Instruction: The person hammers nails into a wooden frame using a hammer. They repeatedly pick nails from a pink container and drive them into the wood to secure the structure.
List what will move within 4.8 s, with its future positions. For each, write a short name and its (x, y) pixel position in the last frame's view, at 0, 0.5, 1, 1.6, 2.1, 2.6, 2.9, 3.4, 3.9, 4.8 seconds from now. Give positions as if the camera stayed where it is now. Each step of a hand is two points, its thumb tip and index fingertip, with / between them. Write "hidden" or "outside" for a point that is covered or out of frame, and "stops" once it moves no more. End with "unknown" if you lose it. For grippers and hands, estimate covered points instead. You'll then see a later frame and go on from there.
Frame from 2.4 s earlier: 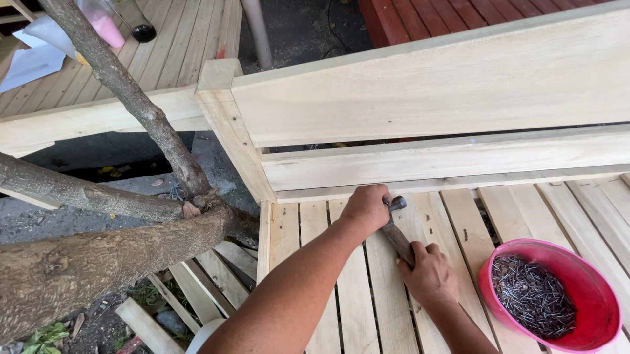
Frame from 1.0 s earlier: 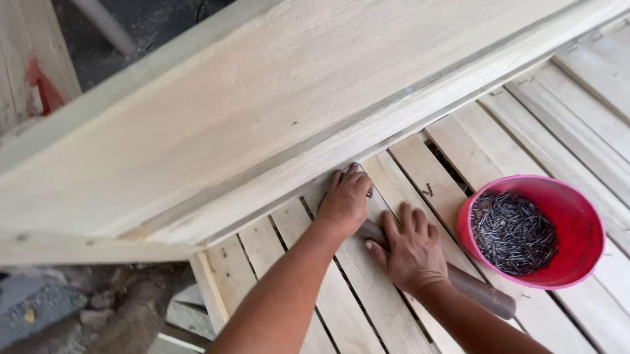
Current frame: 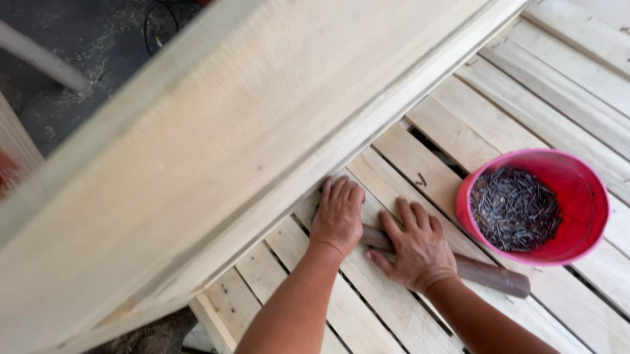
claw hammer with wooden handle: (418, 255) (418, 255) (418, 255) (418, 255) (418, 255) (431, 262) (444, 244) (434, 250) (417, 247) (407, 233)
pink container of nails: (533, 207) (533, 207) (538, 210) (563, 181) (577, 133) stops
steel nail: hidden hidden hidden (373, 200) (385, 165) (369, 161) (368, 154) (354, 176) stops
left hand: (355, 203)/(358, 199) (349, 207)/(354, 201) (345, 208)/(352, 203) (372, 208)/(375, 203) (394, 167)/(393, 165) (371, 161)/(372, 156) (370, 154)/(371, 150) (355, 176)/(355, 172) stops
right hand: (370, 254)/(381, 210) (366, 252)/(385, 217) (464, 214)/(428, 207) (492, 212)/(476, 196) (407, 228)/(410, 227) (406, 269)/(396, 252) (423, 270)/(428, 261) (409, 267)/(406, 265) (393, 254)/(397, 255) (381, 234)/(387, 242)

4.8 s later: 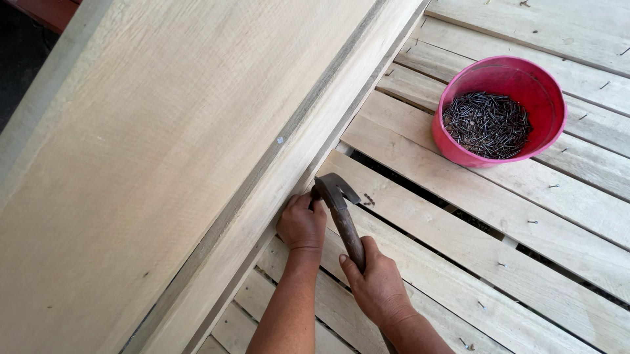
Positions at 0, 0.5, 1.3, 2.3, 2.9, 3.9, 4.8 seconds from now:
claw hammer with wooden handle: (356, 256) (355, 250) (364, 255) (368, 256) (381, 264) (389, 271) (385, 252)
left hand: (314, 198)/(315, 200) (313, 198)/(314, 199) (308, 208)/(311, 208) (312, 204)/(309, 200) (316, 196)/(317, 195) (328, 232)/(329, 208) (335, 236)/(331, 209)
right hand: (343, 257)/(353, 262) (344, 253)/(352, 257) (348, 250)/(359, 256) (354, 252)/(361, 254) (364, 263)/(373, 270) (376, 278)/(391, 275) (370, 256)/(383, 257)

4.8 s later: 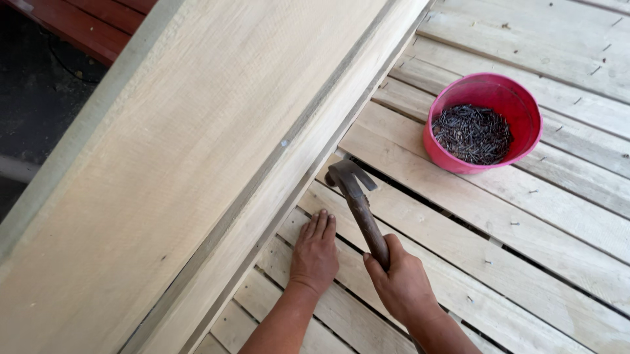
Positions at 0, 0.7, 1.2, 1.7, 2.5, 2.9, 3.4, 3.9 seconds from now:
claw hammer with wooden handle: (379, 250) (386, 255) (380, 252) (372, 245) (368, 252) (400, 232) (416, 207) (411, 190)
left hand: (332, 238)/(328, 213) (334, 252)/(330, 219) (334, 251)/(329, 217) (334, 252)/(329, 218) (314, 241)/(317, 228) (351, 183)/(350, 176) (491, 153)/(493, 152) (489, 144)/(498, 128)
right hand: (366, 256)/(377, 257) (375, 265)/(384, 259) (369, 259)/(377, 254) (364, 252)/(375, 248) (361, 260)/(377, 266) (386, 230)/(400, 237) (402, 211)/(410, 210) (421, 205)/(404, 221)

